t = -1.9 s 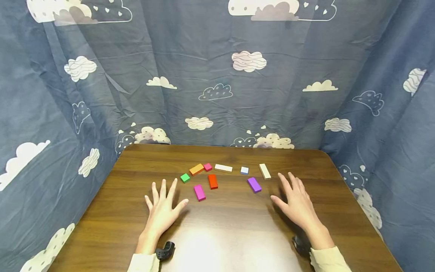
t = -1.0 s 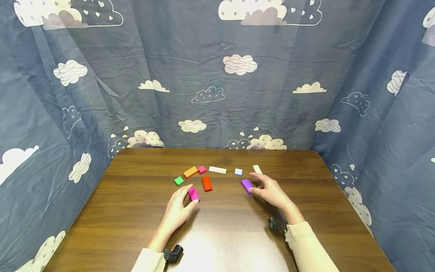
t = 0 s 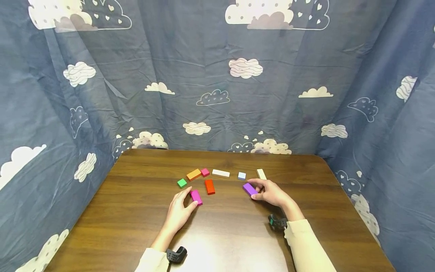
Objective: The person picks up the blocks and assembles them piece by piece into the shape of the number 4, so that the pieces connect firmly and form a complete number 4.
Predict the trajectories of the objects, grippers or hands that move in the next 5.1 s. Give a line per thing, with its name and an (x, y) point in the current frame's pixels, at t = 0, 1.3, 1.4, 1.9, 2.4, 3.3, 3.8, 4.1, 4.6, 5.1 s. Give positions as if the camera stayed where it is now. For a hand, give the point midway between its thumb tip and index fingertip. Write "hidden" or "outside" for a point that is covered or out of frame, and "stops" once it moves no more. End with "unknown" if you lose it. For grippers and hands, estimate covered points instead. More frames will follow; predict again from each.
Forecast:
purple rectangular block: (250, 190) (251, 191) (251, 192) (252, 192) (250, 191) (242, 198) (234, 208) (231, 211) stops
right hand: (256, 189) (256, 192) (257, 192) (257, 192) (255, 189) (248, 196) (240, 205) (238, 208) stops

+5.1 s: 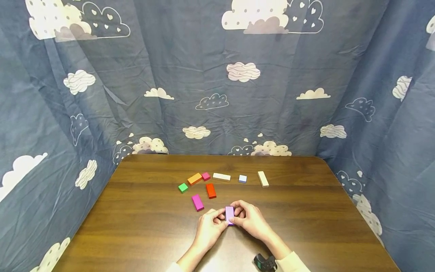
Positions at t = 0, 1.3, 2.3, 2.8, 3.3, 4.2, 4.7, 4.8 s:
right hand: (237, 212) (237, 211) (239, 208) (236, 193) (225, 183) (219, 186) stops

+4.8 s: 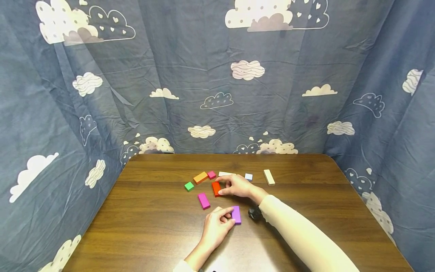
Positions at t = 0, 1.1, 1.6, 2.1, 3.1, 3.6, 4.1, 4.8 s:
red rectangular block: (217, 189) (219, 189) (220, 186) (222, 183) (234, 192) (234, 196) stops
right hand: (224, 186) (225, 187) (226, 182) (230, 179) (241, 188) (241, 193) (241, 194) (241, 197)

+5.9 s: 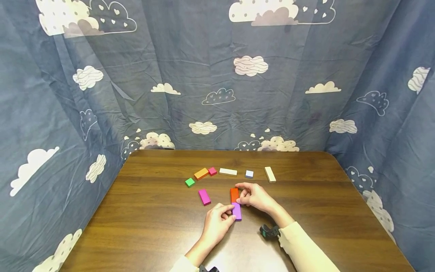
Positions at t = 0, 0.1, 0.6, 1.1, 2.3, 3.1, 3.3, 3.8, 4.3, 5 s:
right hand: (242, 193) (242, 193) (243, 192) (247, 181) (257, 172) (256, 173) (256, 175) (256, 176) (256, 177) (251, 178)

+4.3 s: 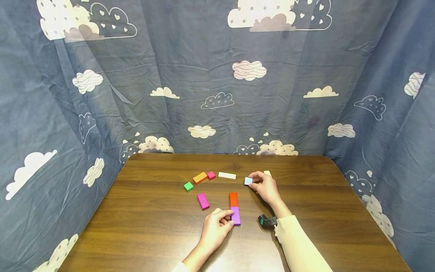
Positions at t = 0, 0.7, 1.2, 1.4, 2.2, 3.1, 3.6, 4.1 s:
light blue square block: (248, 181) (244, 183) (240, 184) (238, 185) (234, 188) stops
right hand: (255, 181) (250, 181) (246, 183) (245, 184) (242, 186) stops

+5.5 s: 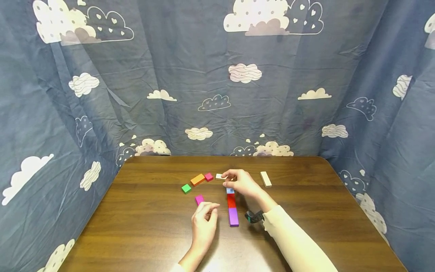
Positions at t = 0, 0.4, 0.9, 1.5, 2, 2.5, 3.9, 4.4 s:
magenta rectangular block: (200, 199) (200, 199) (201, 202) (201, 202) (200, 203) (199, 205) (220, 190) (233, 185)
left hand: (224, 207) (201, 196) (199, 194) (200, 194) (202, 197) (199, 199) (221, 202) (232, 212)
right hand: (229, 180) (212, 190) (208, 198) (208, 202) (207, 203) (206, 205) (225, 190) (238, 185)

